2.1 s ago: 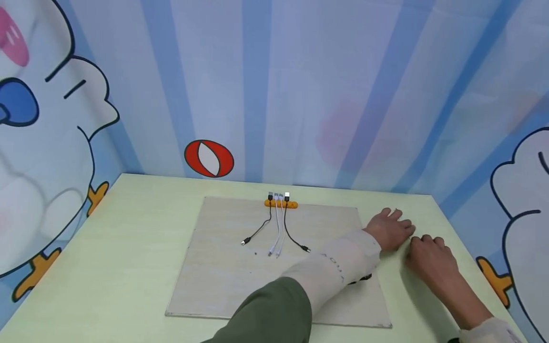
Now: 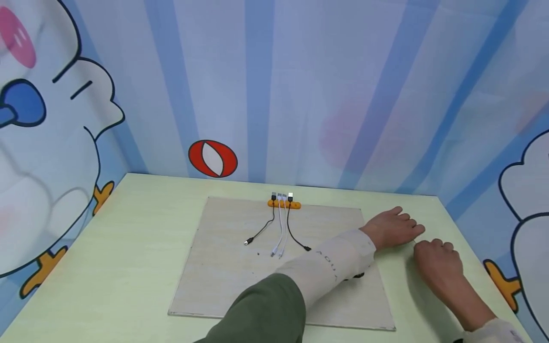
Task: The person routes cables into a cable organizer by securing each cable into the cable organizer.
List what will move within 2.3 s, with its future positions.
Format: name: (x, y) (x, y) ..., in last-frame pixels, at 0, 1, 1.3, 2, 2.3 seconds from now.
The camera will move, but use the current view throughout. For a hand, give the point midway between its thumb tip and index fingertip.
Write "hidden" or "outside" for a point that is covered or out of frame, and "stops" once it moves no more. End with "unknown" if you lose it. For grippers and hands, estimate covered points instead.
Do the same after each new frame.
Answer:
white USB cable: hidden (395, 237) (385, 230) (366, 228) (358, 225)
left hand: (400, 226) (371, 221) (358, 215) (338, 210) (331, 207)
right hand: (415, 248) (403, 250) (397, 248) (385, 245) (379, 243)

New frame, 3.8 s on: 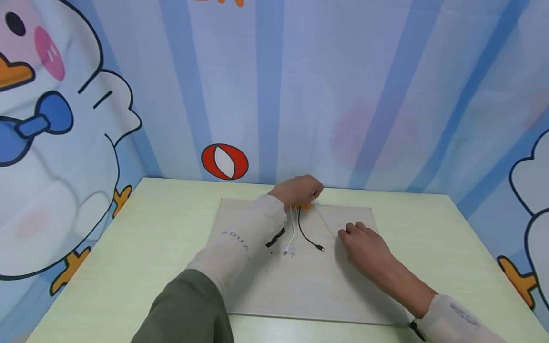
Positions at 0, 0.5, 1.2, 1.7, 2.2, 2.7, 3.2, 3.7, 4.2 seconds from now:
white USB cable: (326, 221) (319, 223) (311, 222) (308, 222) (308, 223) stops
right hand: (342, 235) (333, 235) (321, 236) (315, 236) (316, 237) (323, 238) stops

